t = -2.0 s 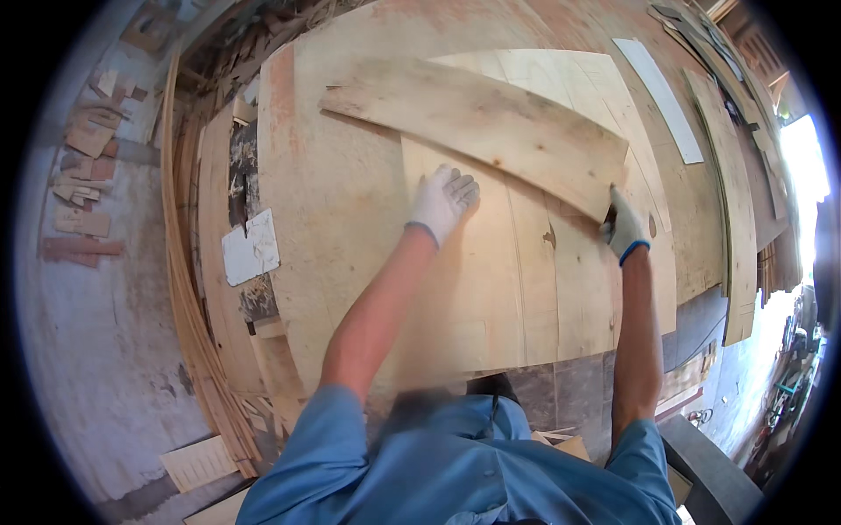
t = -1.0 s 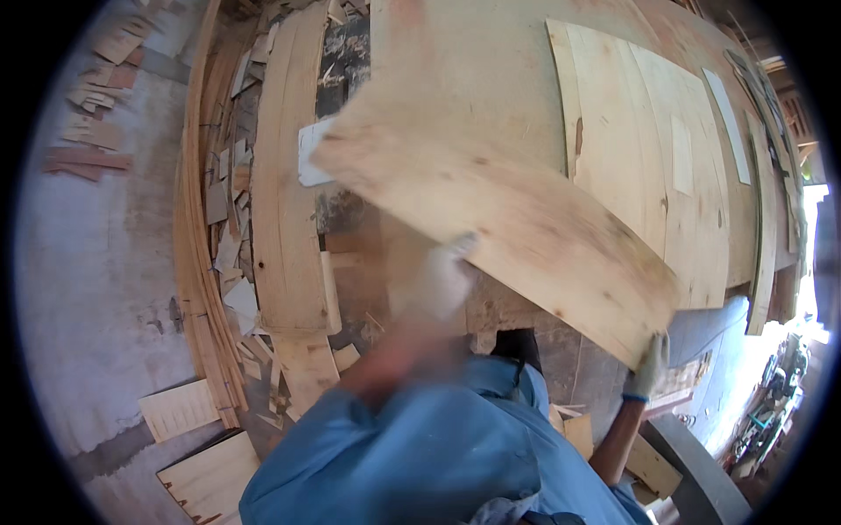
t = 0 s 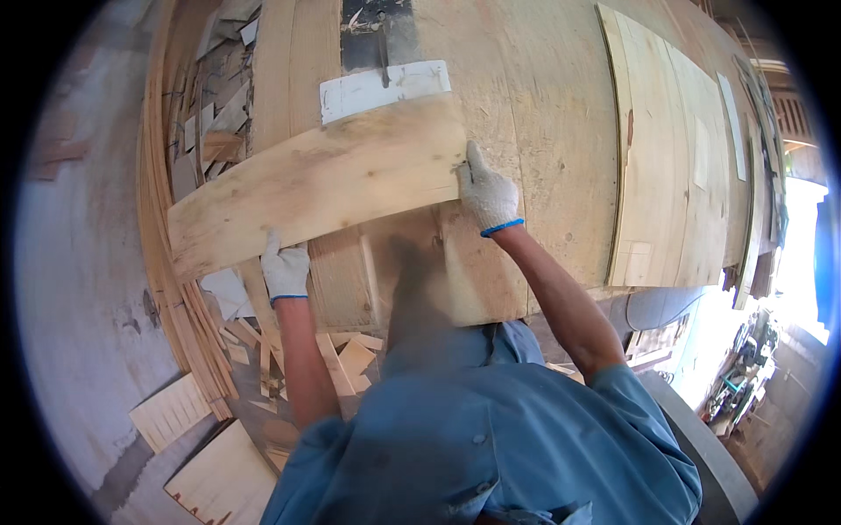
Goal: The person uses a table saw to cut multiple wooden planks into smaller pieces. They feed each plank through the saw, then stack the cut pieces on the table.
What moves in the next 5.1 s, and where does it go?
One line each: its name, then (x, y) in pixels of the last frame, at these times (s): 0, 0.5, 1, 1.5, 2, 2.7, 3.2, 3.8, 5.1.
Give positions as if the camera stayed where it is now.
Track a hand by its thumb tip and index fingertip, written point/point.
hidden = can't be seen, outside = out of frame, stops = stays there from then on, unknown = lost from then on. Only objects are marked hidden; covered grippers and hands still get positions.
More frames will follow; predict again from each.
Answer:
long narrow plywood plank: (313, 182) (295, 157) (294, 147) (297, 137) (290, 131) (289, 107) (286, 93) (295, 163) (300, 147)
left hand: (273, 228)/(271, 220) (252, 199)/(251, 193) (253, 191)/(250, 183) (251, 179)/(250, 174) (252, 167)/(249, 163) (251, 143)/(249, 138) (251, 130)/(249, 125) (261, 201)/(261, 194) (261, 184)/(260, 179)
right hand: (463, 169)/(470, 145) (436, 150)/(448, 128) (436, 144)/(449, 133) (431, 131)/(446, 115) (433, 118)/(447, 104) (427, 89)/(441, 85) (427, 81)/(438, 74) (442, 149)/(452, 136) (451, 140)/(458, 128)

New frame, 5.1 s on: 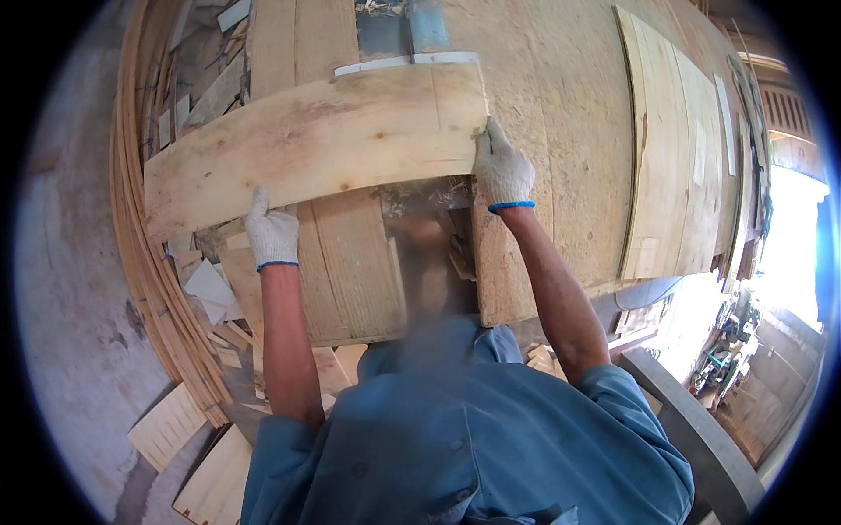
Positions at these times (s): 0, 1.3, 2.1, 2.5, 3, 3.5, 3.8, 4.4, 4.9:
long narrow plywood plank: (309, 142) (299, 114) (311, 134) (302, 100) (297, 83) (295, 74) (339, 202) (560, 171) (563, 155)
left hand: (261, 187)/(257, 180) (260, 157)/(254, 150) (269, 185)/(267, 176) (257, 144)/(253, 138) (259, 121)/(256, 115) (257, 109)/(256, 103) (286, 256)/(285, 244) (574, 231)/(575, 221) (376, 230)/(383, 224)
right hand: (482, 136)/(485, 123) (477, 100)/(484, 94) (483, 114)/(488, 104) (474, 84)/(478, 81) (472, 65)/(477, 66) (470, 60)/(476, 63) (504, 199)/(508, 184) (657, 215)/(635, 196) (648, 203)/(637, 197)

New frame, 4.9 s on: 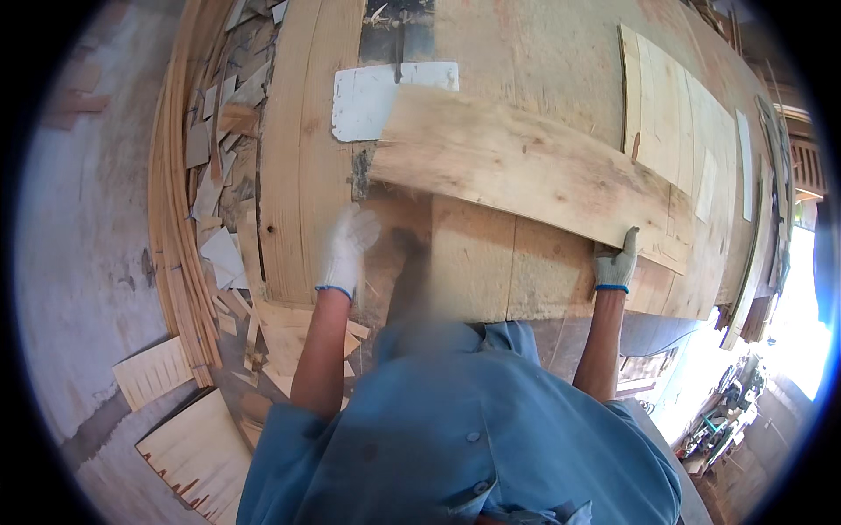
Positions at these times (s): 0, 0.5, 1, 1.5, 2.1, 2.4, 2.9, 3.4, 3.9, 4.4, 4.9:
long narrow plywood plank: (549, 171) (538, 143) (517, 130) (514, 123) (506, 112) (505, 101) (503, 92) (503, 71) (504, 58) (516, 137) (526, 124)
left hand: (346, 208)/(359, 207) (346, 175)/(354, 181) (348, 161)/(359, 169) (345, 148)/(354, 157) (346, 132)/(352, 142) (346, 123)/(352, 132) (348, 113)/(353, 122) (350, 90)/(354, 100) (352, 74)/(353, 84) (348, 163)/(357, 170) (359, 147)/(367, 157)
right hand: (635, 228)/(625, 221) (633, 187)/(625, 181) (615, 165)/(608, 161) (613, 163)/(605, 160) (613, 153)/(605, 150) (615, 144)/(606, 141) (613, 134)/(606, 131) (610, 113)/(605, 111) (608, 98)/(605, 98) (618, 171)/(610, 167) (626, 164)/(619, 161)

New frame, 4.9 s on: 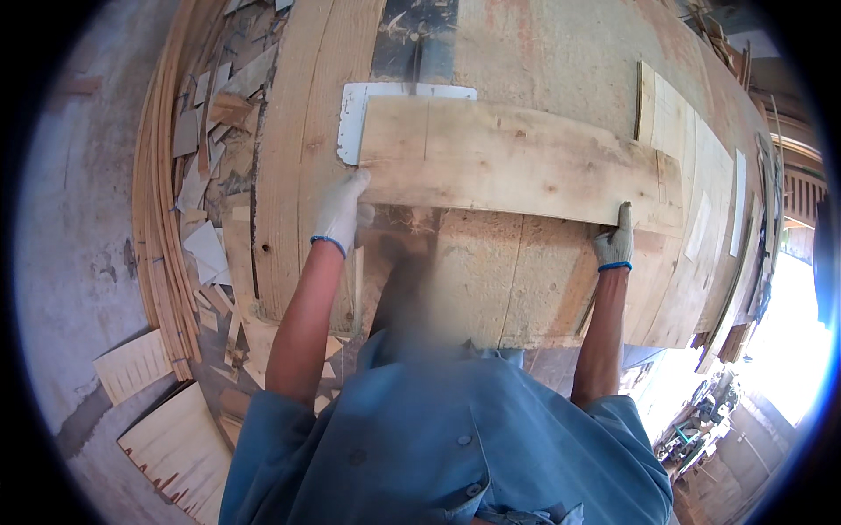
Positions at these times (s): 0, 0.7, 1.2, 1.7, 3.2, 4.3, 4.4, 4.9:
long narrow plywood plank: (536, 161) (532, 140) (533, 125) (531, 112) (562, 290) (739, 327) (738, 306) (738, 306)
wide patched plywood sheets: (691, 205) (691, 205) (691, 205) (691, 205) (691, 205) (691, 205) (691, 205) (673, 252)
left hand: (362, 172)/(370, 180) (366, 143)/(369, 152) (368, 127)/(372, 138) (371, 108)/(372, 120) (344, 273)/(354, 274) (568, 300)/(559, 295) (579, 300)/(566, 287) (582, 302)/(569, 288)
right hand: (626, 205)/(620, 200) (626, 187)/(618, 182) (627, 172)/(622, 169) (627, 159)/(622, 157) (562, 317)/(577, 304) (715, 347)/(720, 343) (700, 326)/(691, 327) (691, 319)/(688, 324)

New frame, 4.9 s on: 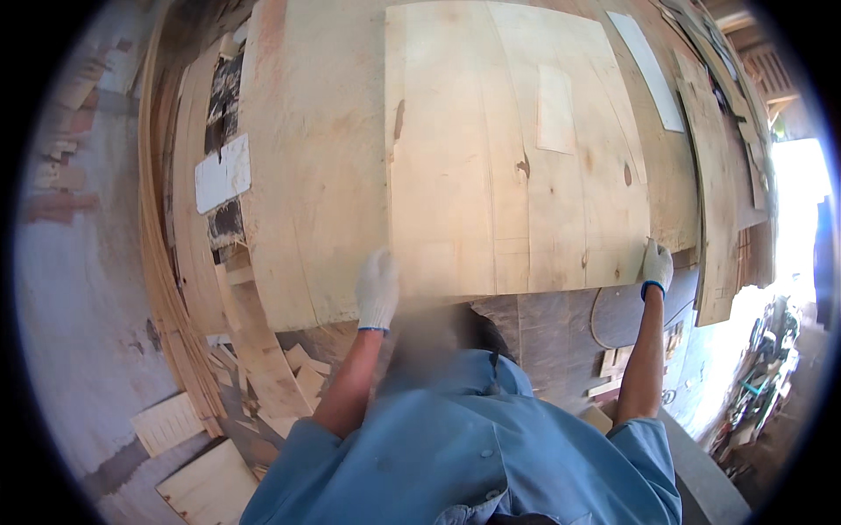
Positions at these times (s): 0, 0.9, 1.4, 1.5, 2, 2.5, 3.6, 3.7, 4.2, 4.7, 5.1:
wide patched plywood sheets: (515, 155) (513, 144) (571, 77) (575, 84) (580, 66) (572, 81) (366, 243) (357, 250) (359, 245) (373, 208) (341, 215)
left hand: (390, 259)/(383, 250) (303, 236)/(329, 223) (251, 218)/(260, 193) (256, 216)/(261, 196) (253, 217)/(258, 185) (268, 208)/(283, 180) (266, 349)/(275, 347) (267, 355)/(274, 354) (291, 357)/(298, 356) (301, 376)/(317, 381) (323, 357)/(339, 358)
right hand: (651, 240)/(654, 250) (714, 245)/(684, 250) (783, 218)/(756, 202) (783, 215)/(757, 202) (788, 205)/(760, 190) (767, 212)/(761, 195) (547, 322)/(537, 323) (537, 324)/(530, 323) (542, 312)/(531, 315) (522, 276)/(513, 284) (513, 274)/(506, 283)

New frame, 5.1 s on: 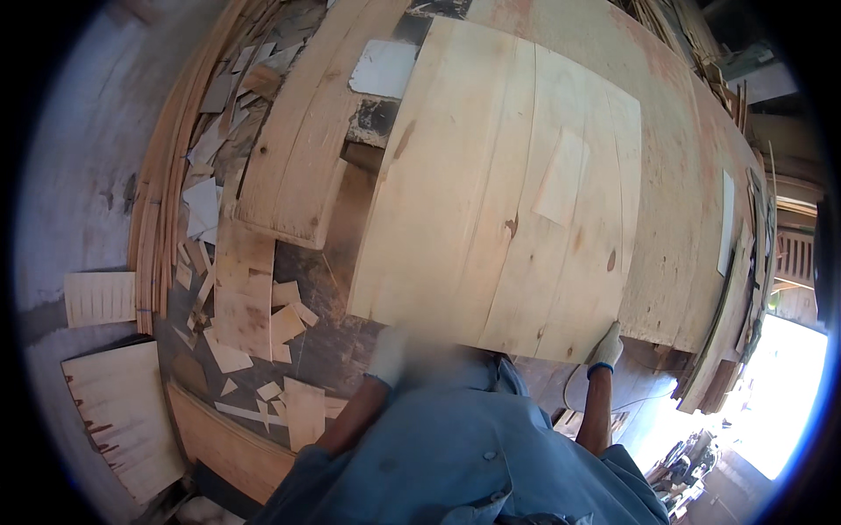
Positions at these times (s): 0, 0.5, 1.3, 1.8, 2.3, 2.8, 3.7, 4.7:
wide patched plywood sheets: (510, 197) (516, 168) (521, 141) (524, 134) (528, 115) (533, 95) (535, 73) (538, 57)
left hand: (407, 323)/(415, 329) (404, 287)/(405, 297) (412, 258)/(407, 269) (425, 230)/(424, 248) (430, 199)/(437, 224) (438, 166)/(444, 195) (454, 119)/(457, 144) (464, 97)/(464, 106)
right hand: (618, 319)/(601, 323) (625, 295)/(610, 305) (633, 270)/(613, 281) (638, 262)/(619, 274) (643, 238)/(625, 250) (646, 216)/(630, 230) (653, 181)/(640, 197) (653, 155)/(642, 167)

